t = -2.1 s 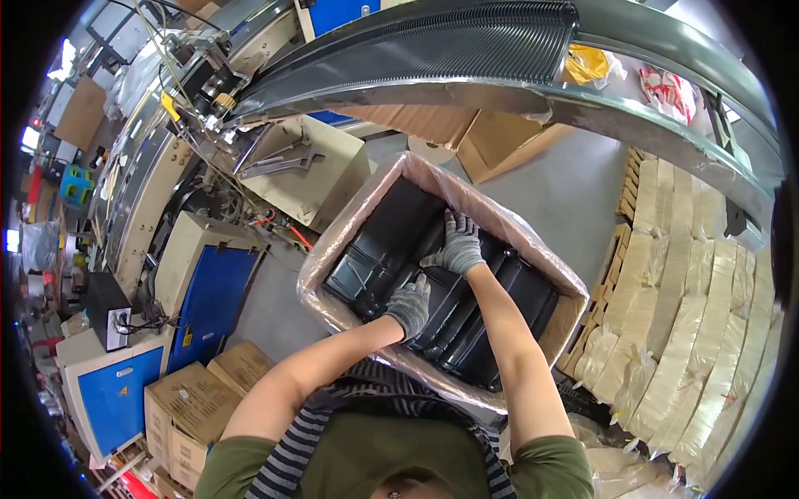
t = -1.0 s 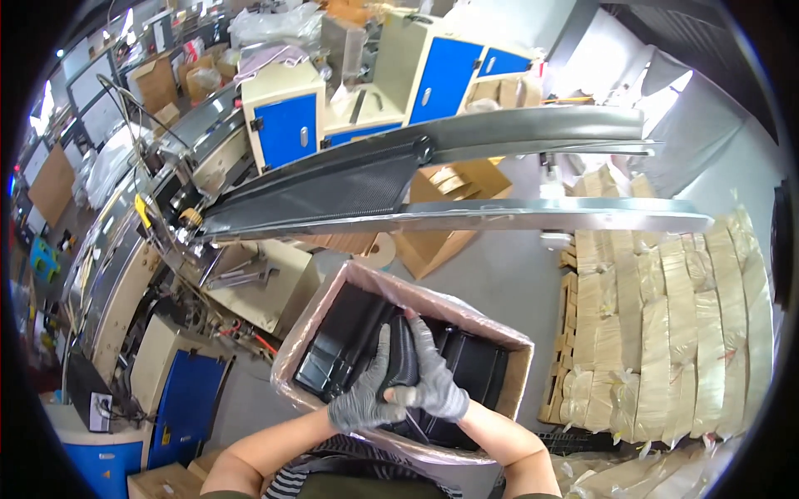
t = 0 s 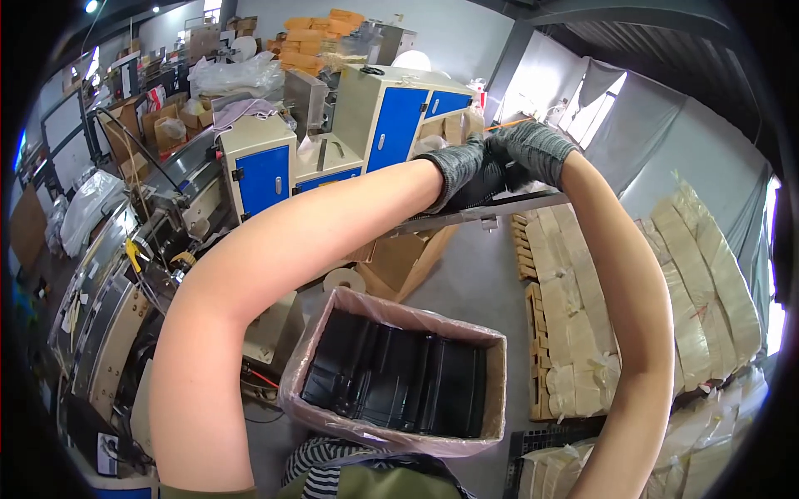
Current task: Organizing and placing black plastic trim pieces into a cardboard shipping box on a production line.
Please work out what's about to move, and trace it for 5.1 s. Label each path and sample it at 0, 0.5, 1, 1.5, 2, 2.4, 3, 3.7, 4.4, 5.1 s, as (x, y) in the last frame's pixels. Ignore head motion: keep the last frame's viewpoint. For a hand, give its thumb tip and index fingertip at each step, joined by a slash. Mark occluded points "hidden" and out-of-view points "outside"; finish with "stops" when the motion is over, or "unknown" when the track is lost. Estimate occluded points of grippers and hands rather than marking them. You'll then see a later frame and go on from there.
stack of black plastic pieces: (489, 172) (461, 184) hidden hidden hidden hidden hidden hidden hidden hidden
stack of black plastic pieces: hidden hidden hidden (362, 398) (358, 400) (356, 397) (436, 309) (562, 161) (529, 165) hidden
left hand: (467, 130)/(484, 151) (457, 141)/(458, 161) (363, 303)/(371, 289) (378, 424)/(369, 425) (378, 423)/(371, 425) (373, 422)/(370, 425) (456, 361)/(419, 275) (542, 103)/(545, 134) (478, 161)/(481, 125) (392, 196)/(400, 165)
right hand: (487, 148)/(492, 154) (469, 180)/(479, 168) (466, 167)/(467, 147) (363, 405)/(364, 366) (358, 409)/(361, 369) (356, 409)/(362, 367) (425, 333)/(445, 273) (536, 147)/(534, 140) (546, 163)/(547, 161) (554, 152)/(558, 130)

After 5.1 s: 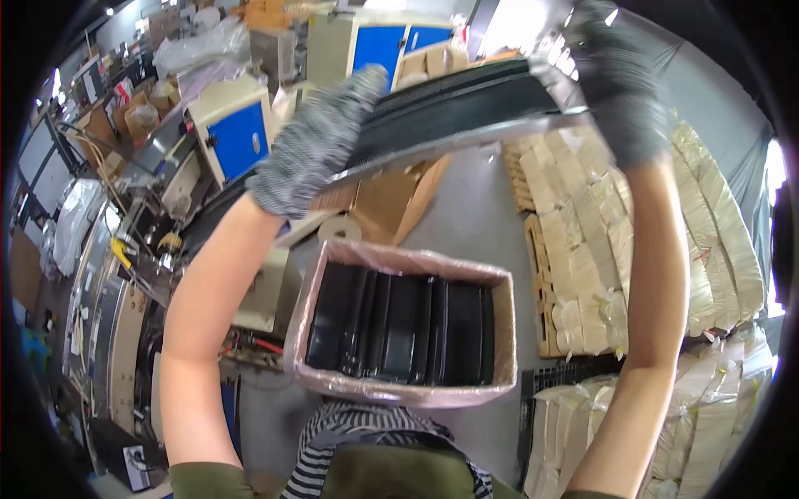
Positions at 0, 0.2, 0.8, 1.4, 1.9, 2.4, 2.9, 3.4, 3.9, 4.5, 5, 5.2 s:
small bunch of black plastic pieces: hidden hidden (360, 373) (356, 375) (366, 377) (394, 372) (373, 365) (377, 378) (375, 386) (362, 375) (358, 370) (347, 381)
left hand: (371, 122)/(379, 83) (260, 201)/(272, 164) (261, 359)/(262, 351) (340, 349)/(345, 343) (335, 350)/(333, 350) (350, 344)/(349, 334) (368, 382)/(368, 367) (387, 396)/(386, 388) (397, 405)/(399, 397) (381, 388)/(379, 379) (376, 377)/(376, 378) (371, 400)/(372, 398)
right hand: (579, 62)/(582, 37) (483, 278)/(481, 252) (371, 377)/(367, 361) (364, 379)/(360, 364) (374, 386)/(357, 376) (391, 374)/(391, 360) (365, 363)/(367, 347) (371, 387)/(373, 361) (383, 371)/(366, 352) (438, 275)/(438, 269) (362, 359)/(346, 342) (346, 395)/(328, 378)

